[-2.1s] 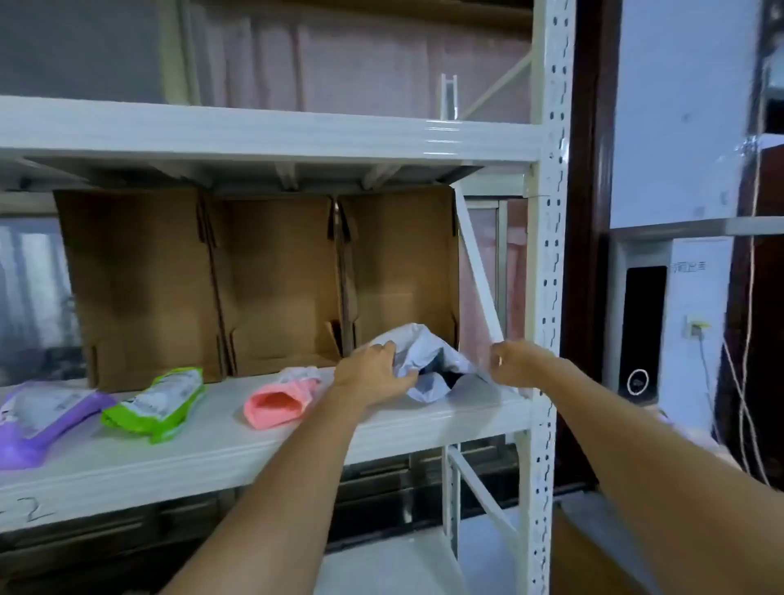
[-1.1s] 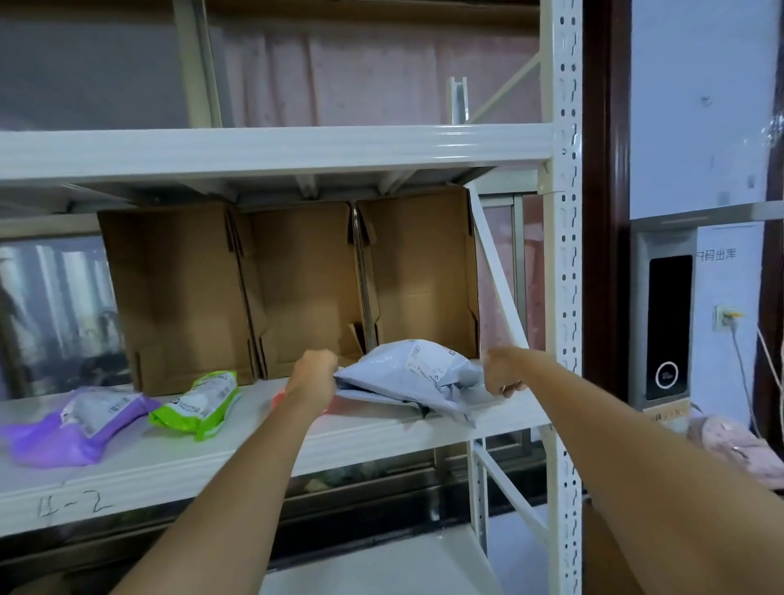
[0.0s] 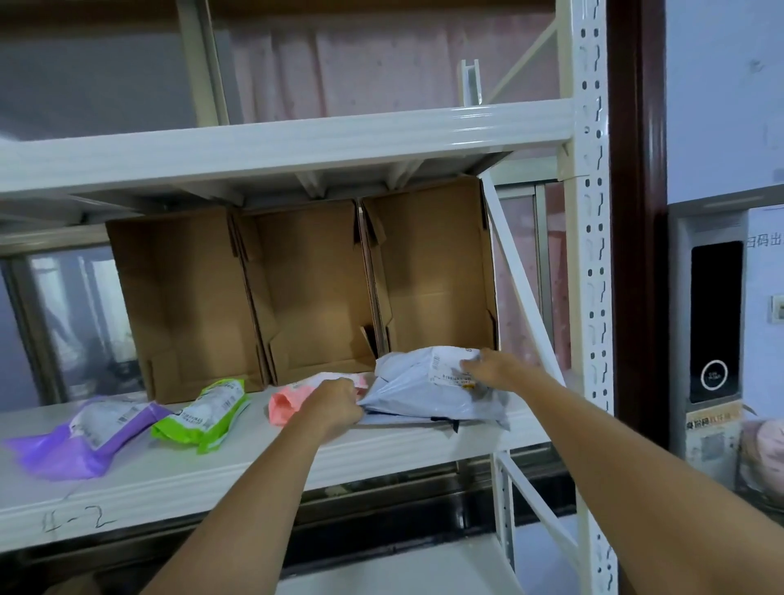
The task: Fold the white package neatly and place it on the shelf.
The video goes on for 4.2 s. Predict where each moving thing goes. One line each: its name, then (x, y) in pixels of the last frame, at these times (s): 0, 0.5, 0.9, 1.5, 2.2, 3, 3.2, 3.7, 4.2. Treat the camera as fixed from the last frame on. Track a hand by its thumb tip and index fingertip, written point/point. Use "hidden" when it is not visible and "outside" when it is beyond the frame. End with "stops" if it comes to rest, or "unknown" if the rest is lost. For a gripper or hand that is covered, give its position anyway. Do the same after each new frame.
white plastic mailer bag: (429, 386) (424, 385) (418, 380) (423, 390) (420, 394) (409, 393) (408, 405) stops
left hand: (359, 408)/(352, 404) (359, 408)/(367, 389) (499, 422)/(495, 388) (445, 375)/(463, 376) (394, 389)/(389, 367) (399, 396)/(396, 380) (370, 360)/(371, 351) (397, 384)/(393, 355) (397, 384)/(383, 359)
right hand: (459, 360)/(478, 362) (496, 370)/(496, 366) (489, 367)/(484, 368) (464, 351)/(471, 350) (401, 377)/(407, 357) (401, 389)/(412, 371) (413, 353)/(425, 344) (404, 379)/(408, 352) (410, 367)/(432, 350)

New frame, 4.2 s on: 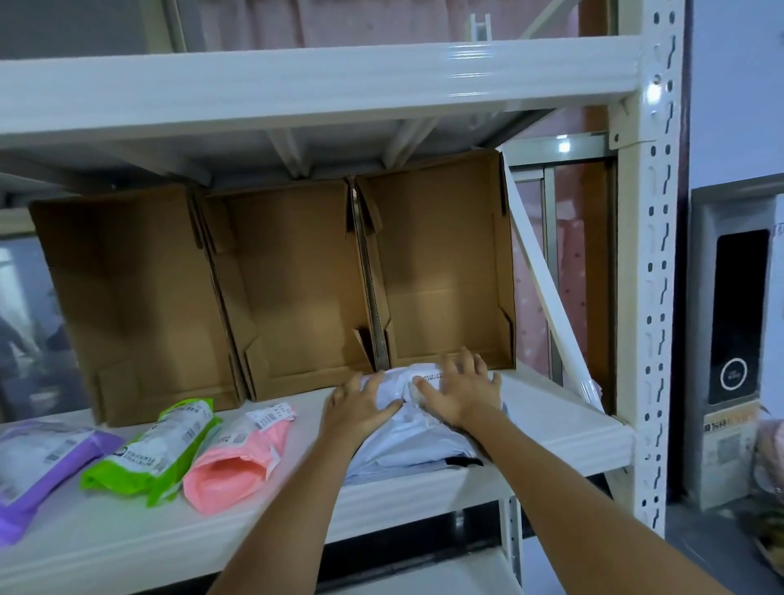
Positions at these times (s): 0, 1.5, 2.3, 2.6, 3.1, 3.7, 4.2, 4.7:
white plastic mailer bag: (414, 427) (418, 418) (424, 411) (425, 416) (420, 420) (414, 418) (453, 367) (386, 346)
left hand: (400, 400)/(382, 369) (414, 430)/(403, 408) (413, 428)/(402, 405) (416, 441)/(406, 419) (416, 440)/(384, 410) (473, 485)/(436, 419) (425, 327)/(412, 348) (332, 316)/(351, 330)
right hand: (416, 380)/(440, 358) (422, 431)/(438, 402) (421, 432)/(418, 410) (424, 442)/(420, 418) (453, 434)/(461, 406) (477, 397)/(476, 390) (532, 389)/(541, 387) (444, 368)/(456, 373)

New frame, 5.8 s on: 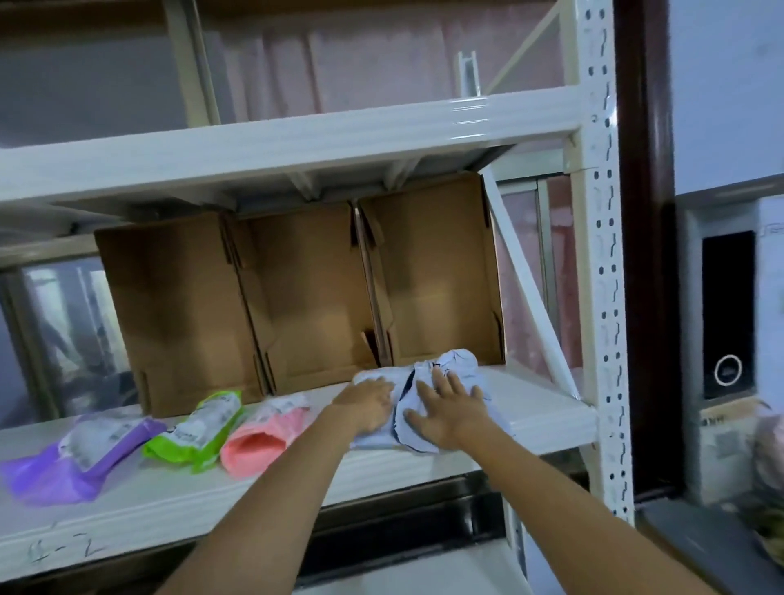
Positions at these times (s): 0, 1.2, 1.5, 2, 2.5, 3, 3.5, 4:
left hand: (388, 395)/(385, 382) (394, 402)/(387, 402) (429, 404)/(423, 384) (433, 407)/(425, 392) (424, 414)/(409, 394) (422, 415)/(410, 397) (414, 418)/(396, 398) (412, 423)/(393, 401)
right hand: (406, 408)/(420, 376) (416, 405)/(428, 417) (430, 400)/(439, 375) (437, 404)/(443, 386) (433, 404)/(434, 387) (423, 414)/(424, 398) (420, 415)/(431, 390) (421, 418)/(433, 394)

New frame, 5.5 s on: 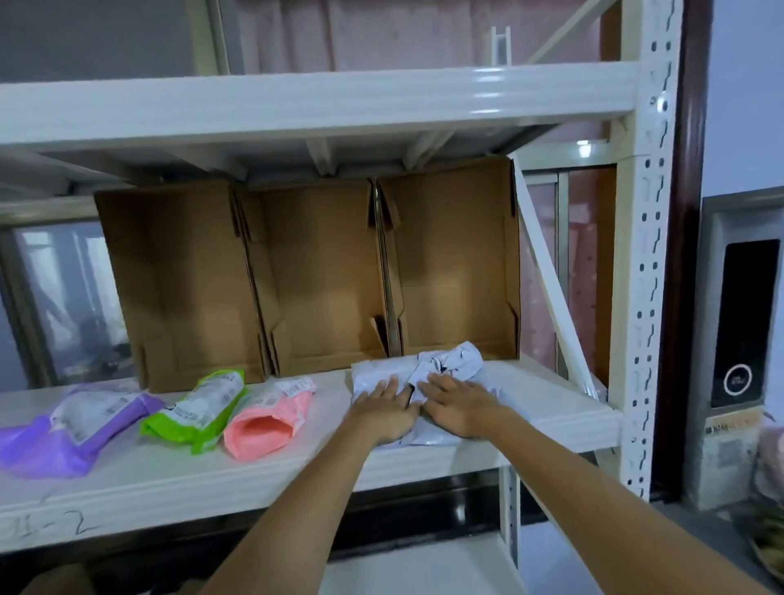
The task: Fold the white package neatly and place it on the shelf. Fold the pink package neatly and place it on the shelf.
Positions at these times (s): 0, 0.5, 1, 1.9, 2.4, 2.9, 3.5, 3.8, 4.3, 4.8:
white plastic mailer bag: (424, 391) (424, 394) (424, 398) (448, 392) (472, 390) (464, 392) stops
pink plastic mailer bag: (268, 420) (268, 420) (268, 420) (268, 420) (268, 420) (276, 419) (305, 414) (304, 412) (308, 395) (313, 422)
left hand: (416, 399)/(409, 379) (419, 403)/(409, 382) (419, 410)/(395, 389) (446, 400)/(419, 385) (349, 371)/(342, 368) (249, 444)/(236, 410) (224, 406)/(232, 410) (224, 402)/(236, 410) (223, 402)/(238, 399) (279, 428)/(265, 413)
right hand: (420, 400)/(420, 379) (424, 401)/(427, 388) (434, 403)/(452, 380) (464, 393)/(475, 377) (402, 370)/(416, 366) (267, 414)/(292, 414) (350, 391)/(370, 400) (345, 395)/(358, 402) (366, 373)/(371, 377) (338, 378)/(343, 387)

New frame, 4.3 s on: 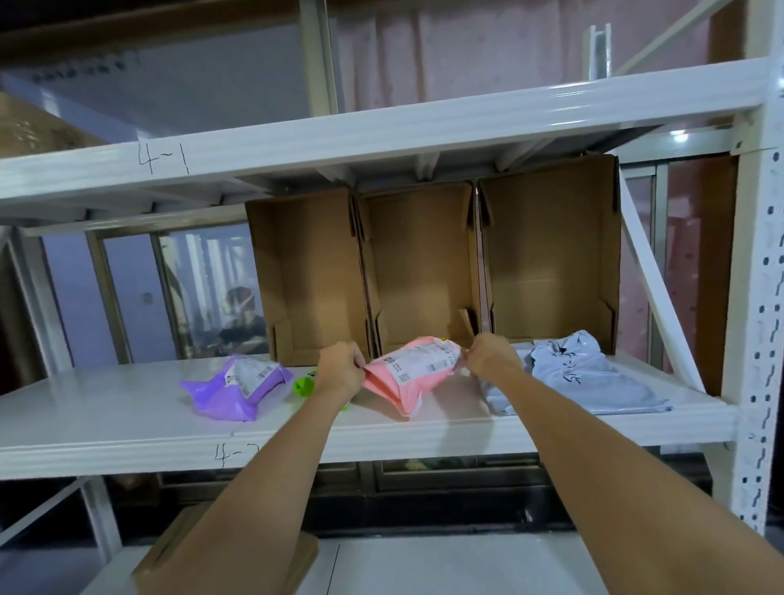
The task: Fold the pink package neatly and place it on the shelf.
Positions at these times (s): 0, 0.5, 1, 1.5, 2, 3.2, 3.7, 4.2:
pink plastic mailer bag: (412, 373) (417, 397) (418, 406) (409, 392) (412, 392) (426, 391) (412, 400) (421, 384)
left hand: (352, 371)/(364, 369) (403, 394)/(388, 382) (424, 407)/(422, 369) (428, 400)/(420, 375) (422, 399)/(416, 377) (423, 374)/(418, 374) (403, 366)/(408, 377) (422, 391)/(413, 375)
right hand: (469, 355)/(472, 359) (444, 358)/(447, 367) (409, 380)/(411, 364) (408, 383)/(408, 374) (408, 391)/(404, 375) (399, 402)/(396, 397) (424, 374)/(416, 374) (426, 401)/(428, 383)

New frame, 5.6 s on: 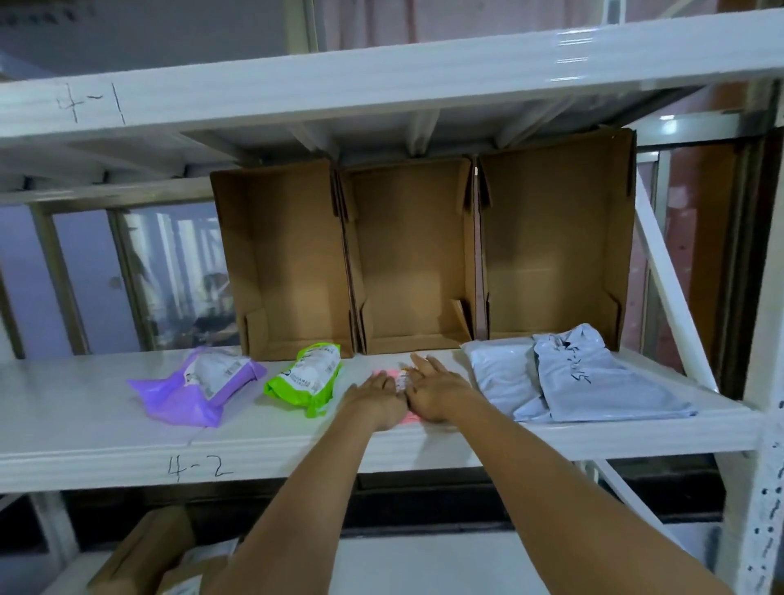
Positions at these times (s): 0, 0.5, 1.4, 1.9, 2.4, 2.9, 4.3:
pink plastic mailer bag: (402, 394) (392, 397) (418, 397) (401, 393) (400, 394) (400, 393) (408, 402)
left hand: (401, 391)/(389, 371) (379, 380)/(372, 377) (423, 404)/(435, 412) (395, 386)/(398, 360) (400, 387)/(405, 372) (389, 391)/(392, 364) (407, 384)/(402, 364)
right hand: (403, 388)/(405, 360) (398, 373)/(412, 360) (450, 371)/(469, 362) (393, 395)/(404, 360) (398, 396)/(405, 375) (393, 397)/(408, 372) (407, 374)/(416, 369)

